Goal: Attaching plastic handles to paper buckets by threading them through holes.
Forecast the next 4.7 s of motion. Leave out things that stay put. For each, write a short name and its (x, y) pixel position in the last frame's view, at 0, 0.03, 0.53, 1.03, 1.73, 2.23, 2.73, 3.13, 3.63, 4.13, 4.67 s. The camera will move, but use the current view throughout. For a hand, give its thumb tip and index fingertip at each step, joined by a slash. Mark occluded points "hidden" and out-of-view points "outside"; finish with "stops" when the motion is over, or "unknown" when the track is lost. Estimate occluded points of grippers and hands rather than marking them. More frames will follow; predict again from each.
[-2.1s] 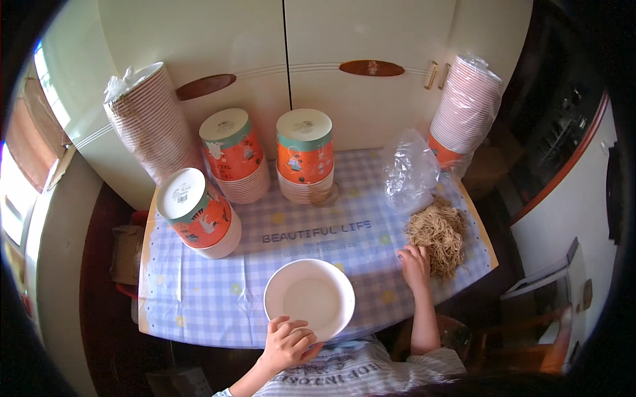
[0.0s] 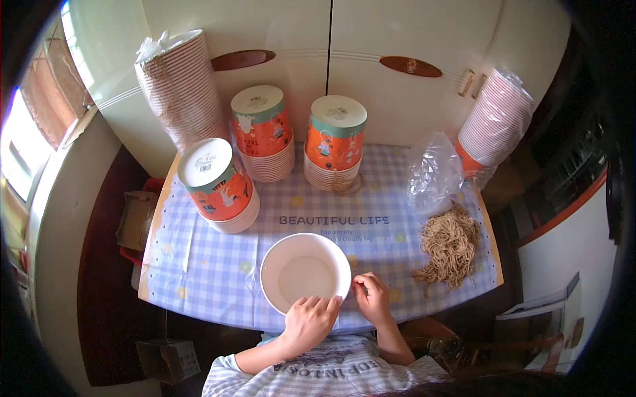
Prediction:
tan twine handle: (356, 283) (356, 283) (356, 281) (350, 277) (349, 274) (350, 275) (358, 272) (362, 277) (360, 263) (359, 268) (357, 267)
left hand: (333, 308)/(334, 303) (333, 308)/(334, 303) (334, 308)/(334, 303) (339, 294)/(335, 287) (341, 279)/(334, 280) (341, 279)/(347, 279) (357, 271)/(355, 276) (355, 274)/(360, 270) (355, 272)/(356, 271) (353, 269)/(355, 268) (351, 259)/(353, 253)

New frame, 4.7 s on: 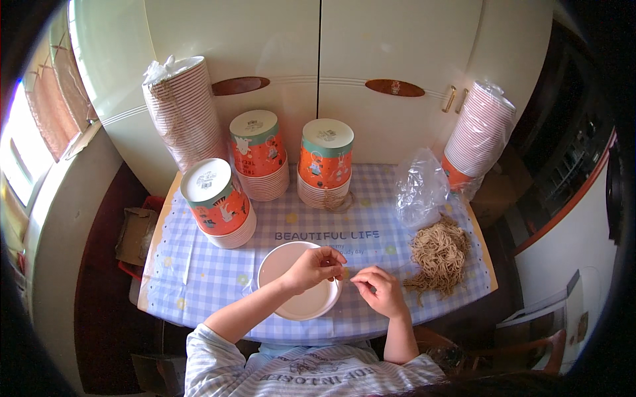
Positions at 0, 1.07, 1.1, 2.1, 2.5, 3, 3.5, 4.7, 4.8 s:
left hand: (342, 268)/(344, 263) (345, 277)/(346, 278) (345, 277)/(346, 278) (345, 282)/(343, 279) (345, 278)/(339, 274) (339, 289)/(336, 286) (334, 286)/(333, 282) (337, 288)/(338, 280) (337, 288)/(339, 280)
right hand: (356, 284)/(356, 278) (350, 279)/(354, 274) (350, 279)/(354, 273) (347, 285)/(355, 275) stops

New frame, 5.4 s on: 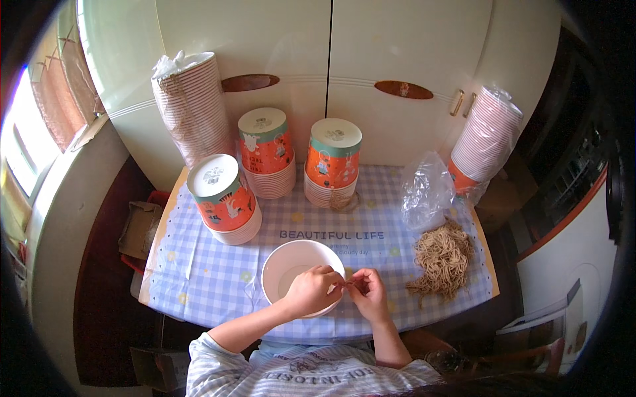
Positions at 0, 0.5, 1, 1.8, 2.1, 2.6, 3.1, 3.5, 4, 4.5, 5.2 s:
right hand: (346, 284)/(353, 275) (345, 286)/(353, 276) (346, 286)/(353, 277) (345, 294)/(350, 288) (345, 293)/(351, 288) (346, 294)/(351, 291) (343, 294)/(349, 289) stops

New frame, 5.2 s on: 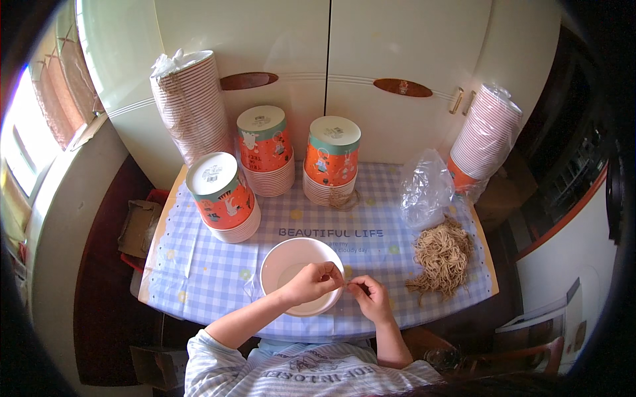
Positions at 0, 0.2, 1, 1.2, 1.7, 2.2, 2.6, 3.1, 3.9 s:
paper bucket with white interior: (302, 277) (302, 277) (302, 277) (302, 277) (300, 275) (302, 273) (303, 274) (301, 247) (299, 246)
tan twine handle: (346, 285) (346, 285) (346, 284) (345, 285) (345, 286) (345, 286) (352, 283) (332, 302) (329, 305)
left hand: (340, 282)/(340, 282) (339, 286)/(340, 286) (341, 283)/(341, 280) (340, 281)/(339, 278) (339, 281)/(339, 278) (339, 280)/(339, 278) (325, 315)/(319, 296) (277, 284)/(282, 278) (325, 305)/(329, 306)
right hand: (348, 285)/(349, 283) (350, 285)/(351, 283) (349, 287)/(350, 286) (349, 289)/(349, 288) (347, 291)/(349, 291) (347, 292)/(348, 289) (358, 289)/(357, 287) (335, 310)/(335, 306) (328, 315)/(328, 316)

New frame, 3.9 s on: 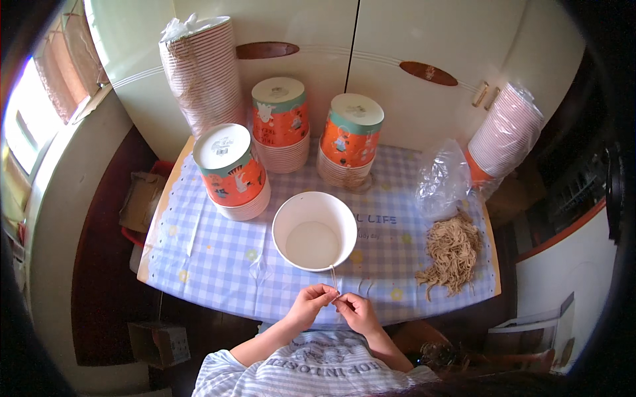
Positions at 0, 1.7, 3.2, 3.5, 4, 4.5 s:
paper bucket with white interior: (314, 231) (314, 231) (314, 231) (313, 227) (321, 253) (345, 266)
tan twine handle: (337, 292) (333, 303) (359, 304) (374, 298) (385, 306) (375, 297)
left hand: (333, 293)/(337, 294) (327, 268)/(328, 271) (296, 279)/(295, 272) (272, 257)/(279, 242) (334, 297)/(342, 286) (366, 311)/(364, 291)
right hand: (335, 303)/(335, 304) (335, 320)/(335, 318) (379, 343)/(373, 335) (434, 343)/(415, 342) (448, 303)/(434, 308) (436, 271)/(418, 288)

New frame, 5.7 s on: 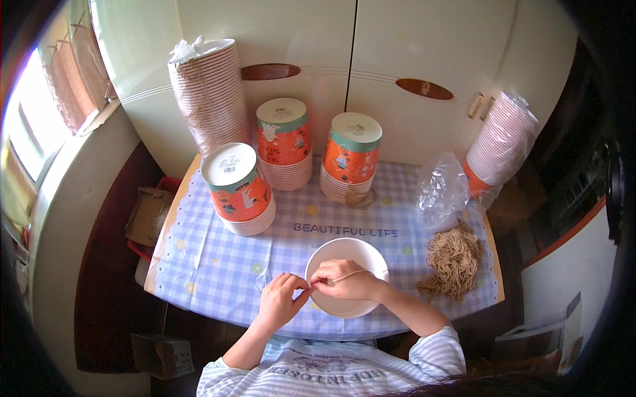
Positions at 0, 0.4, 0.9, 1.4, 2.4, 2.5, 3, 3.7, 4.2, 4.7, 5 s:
tan twine handle: (350, 274) (348, 271) (347, 271) (347, 271) (337, 269) (335, 273) (332, 276) (332, 259) stops
left hand: (311, 290)/(304, 287) (309, 289)/(304, 284) (304, 290)/(301, 279) (304, 290)/(305, 280) (278, 283)/(282, 286) (270, 279)/(277, 284) (281, 272)/(279, 274) (310, 281)/(312, 276) (306, 273)/(308, 269) (309, 279)/(309, 275) (303, 275)/(302, 272)
right hand: (317, 285)/(315, 283) (318, 280)/(317, 279) (317, 280)/(316, 279) (317, 280)/(317, 278) (314, 282)/(313, 273) (314, 285)/(312, 274) (330, 286)/(325, 258) (313, 277)/(306, 263) (316, 281)/(308, 256) (315, 280)/(309, 271) (317, 279)/(318, 276)

